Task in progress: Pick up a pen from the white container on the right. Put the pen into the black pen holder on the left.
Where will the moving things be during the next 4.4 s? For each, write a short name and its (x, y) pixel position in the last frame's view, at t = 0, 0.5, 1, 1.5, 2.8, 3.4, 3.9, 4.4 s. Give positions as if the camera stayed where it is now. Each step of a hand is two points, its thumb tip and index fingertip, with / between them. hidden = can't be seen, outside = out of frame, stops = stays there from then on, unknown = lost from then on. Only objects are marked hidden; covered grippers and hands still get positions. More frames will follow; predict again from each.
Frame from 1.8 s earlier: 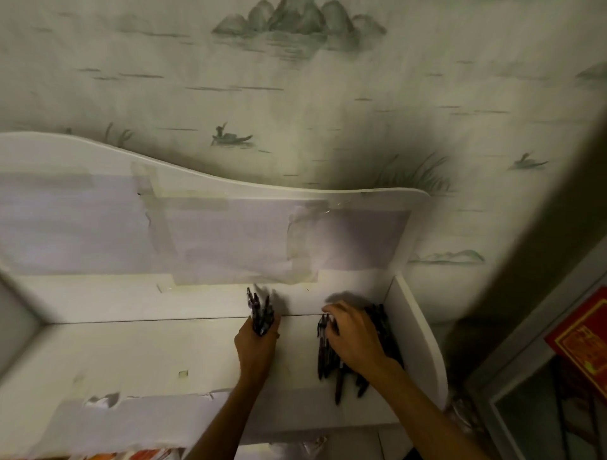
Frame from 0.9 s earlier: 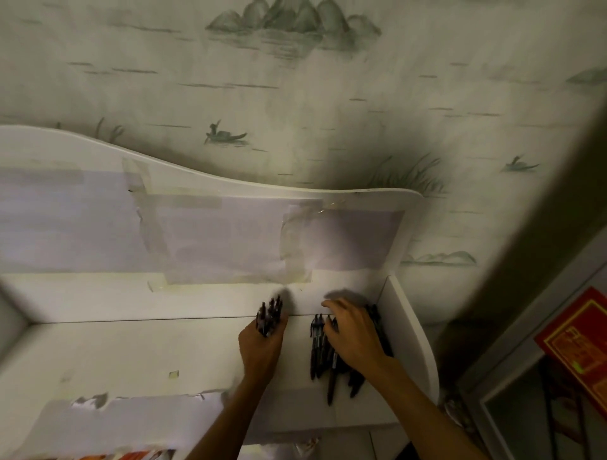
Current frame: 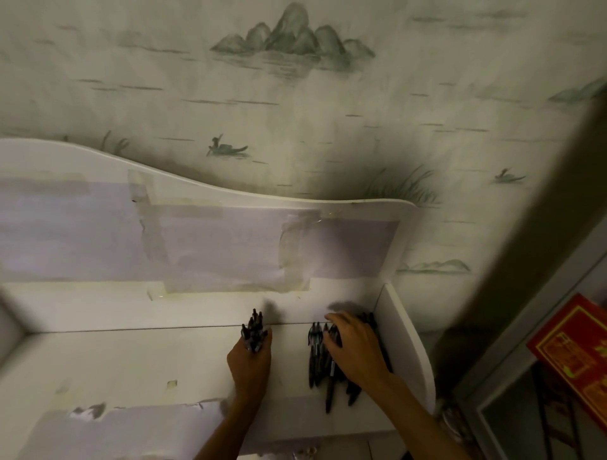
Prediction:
bunch of black pens: (254, 335) (243, 327) outside outside outside outside outside outside
left hand: (267, 333)/(267, 343) (268, 337)/(254, 349) (44, 353)/(5, 389) outside outside outside outside outside
right hand: (324, 329)/(325, 311) (291, 327)/(291, 306) (95, 332)/(101, 305) outside outside outside outside outside

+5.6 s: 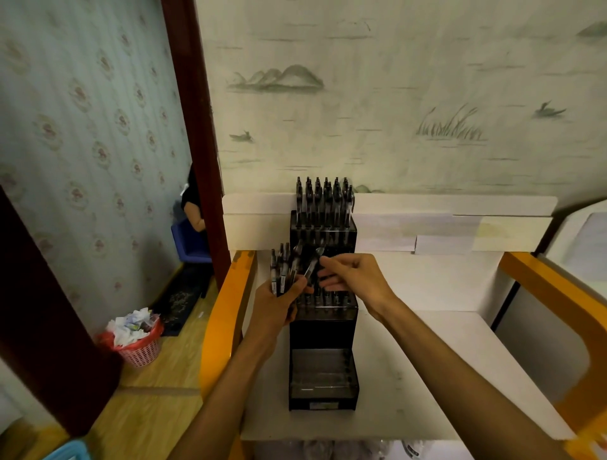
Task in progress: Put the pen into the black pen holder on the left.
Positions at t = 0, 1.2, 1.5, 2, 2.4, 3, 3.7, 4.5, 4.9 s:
bunch of black pens: (284, 273) (268, 268) (264, 268) (270, 273) (270, 269) (265, 268) (283, 268) (286, 271) (272, 266)
black click pen: (312, 266) (300, 277) (301, 283) hidden hidden hidden hidden hidden hidden
black click pen: hidden (282, 261) (279, 262) (296, 266) (309, 267) (310, 277) (310, 290) hidden hidden
black click pen: hidden hidden hidden hidden hidden (275, 259) (298, 260) (312, 266) (326, 267)
left hand: (300, 278)/(302, 280) (275, 274)/(279, 280) (272, 273)/(276, 277) (289, 278)/(285, 280) (286, 272)/(288, 276) (272, 271)/(282, 277) (289, 273)/(295, 276) (296, 273)/(303, 276) (279, 270)/(284, 284)
right hand: (322, 259)/(319, 264) (297, 258)/(299, 269) (301, 267)/(306, 282) (309, 257)/(310, 271) (322, 249)/(319, 252) (310, 259)/(314, 269) (308, 276)/(319, 292) (321, 250)/(316, 252) (327, 251)/(327, 253)

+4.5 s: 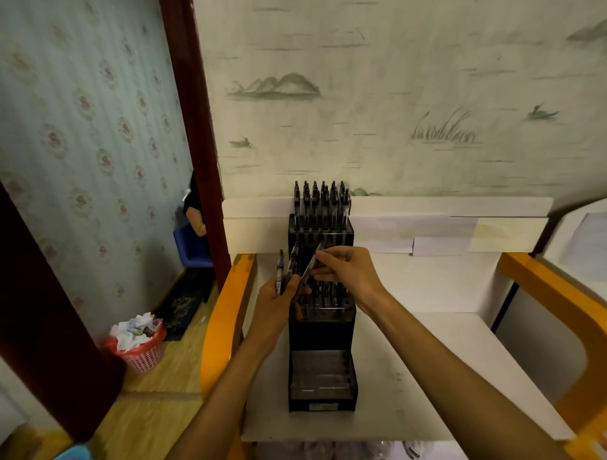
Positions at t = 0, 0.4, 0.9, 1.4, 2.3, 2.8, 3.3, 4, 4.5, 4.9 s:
bunch of black pens: (285, 273) (271, 269) (274, 267) (284, 271) (277, 266) (281, 267) (287, 267) hidden hidden hidden
black click pen: (309, 268) (324, 269) (320, 276) (319, 291) hidden hidden hidden hidden hidden hidden
black click pen: hidden hidden (279, 256) (294, 263) (329, 264) (330, 276) (331, 277) hidden hidden hidden
black click pen: hidden hidden hidden hidden hidden hidden hidden (307, 269) (335, 269) (343, 277)
left hand: (294, 275)/(301, 278) (278, 272)/(283, 286) (279, 271)/(285, 282) (286, 273)/(299, 273) (283, 274)/(291, 288) (284, 269)/(289, 284) (288, 271)/(296, 280) (307, 279)/(307, 274) (317, 281)/(313, 273) (309, 285)/(303, 271)
right hand: (318, 252)/(313, 254) (324, 253)/(325, 255) (318, 262)/(322, 274) (316, 278)/(327, 295) (344, 241)/(338, 252) (329, 261)/(331, 273) (330, 261)/(339, 278) (330, 258)/(326, 263) (342, 253)/(340, 256) (343, 256)/(343, 259)

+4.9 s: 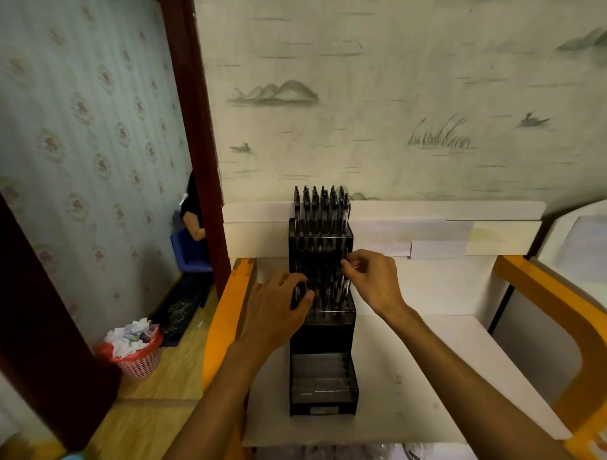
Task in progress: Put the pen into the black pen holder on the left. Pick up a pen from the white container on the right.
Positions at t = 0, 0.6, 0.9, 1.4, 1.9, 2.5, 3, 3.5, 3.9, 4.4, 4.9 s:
black click pen: (343, 280) (339, 298) hidden hidden hidden hidden hidden hidden hidden hidden hidden
left hand: (310, 289)/(304, 274) (305, 297)/(301, 285) (327, 307)/(326, 289) (489, 351)/(487, 329) outside outside outside outside outside outside outside
right hand: (343, 260)/(343, 262) (336, 283)/(341, 293) (356, 298)/(359, 291) (544, 375)/(539, 359) outside outside outside outside outside outside outside

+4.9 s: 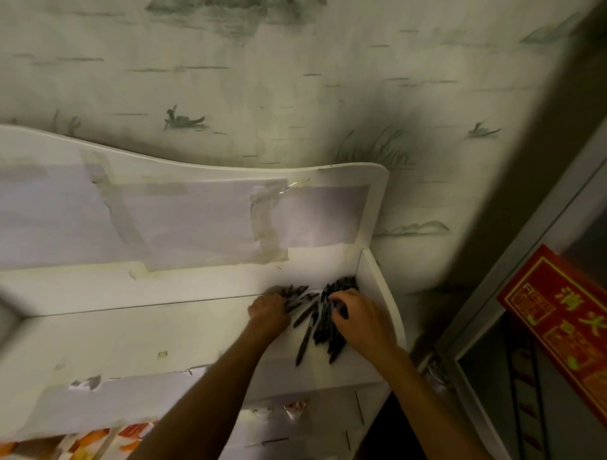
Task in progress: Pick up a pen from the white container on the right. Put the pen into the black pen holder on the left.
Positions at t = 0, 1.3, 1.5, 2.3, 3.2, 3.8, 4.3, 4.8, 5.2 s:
bunch of black pens: (292, 299) (267, 288) (256, 284) (252, 292) (84, 314) outside outside outside outside
left hand: (285, 313)/(281, 297) (284, 285)/(285, 284) (278, 275)/(272, 272) (267, 288)/(262, 294) (94, 318)/(81, 345) outside unknown
right hand: (334, 305)/(330, 295) (314, 292)/(308, 282) (312, 289)/(306, 279) (314, 295)/(307, 285) (152, 295)/(141, 288) outside outside outside outside

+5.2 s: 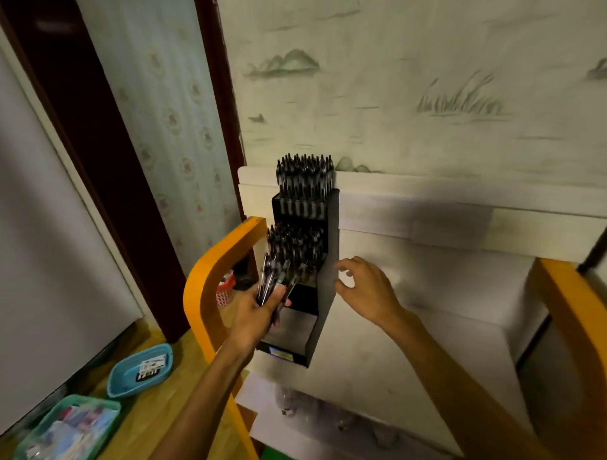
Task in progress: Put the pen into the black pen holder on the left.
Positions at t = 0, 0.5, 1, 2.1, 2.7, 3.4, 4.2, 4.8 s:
bunch of black pens: (273, 282) (268, 264) (259, 254) (255, 251) (244, 259) (236, 258) (244, 260) (240, 262)
black click pen: hidden (290, 268) (313, 241) (299, 259) hidden hidden hidden hidden
black click pen: hidden hidden hidden (256, 247) (260, 264) (255, 286) (255, 293) (251, 305)
black click pen: hidden hidden hidden hidden hidden hidden (251, 257) (263, 274)
left hand: (281, 284)/(282, 288) (276, 270)/(278, 267) (263, 258)/(268, 251) (263, 261)/(261, 260) (251, 267)/(253, 272) (242, 266)/(235, 277) (248, 265)/(252, 270) (241, 267)/(252, 272)
right hand: (334, 279)/(333, 266) (299, 257)/(301, 266) (319, 233)/(316, 240) (299, 248)/(299, 260) (289, 250)/(284, 254) (271, 273)/(271, 281) (274, 273)/(276, 290) (277, 257)/(276, 259)

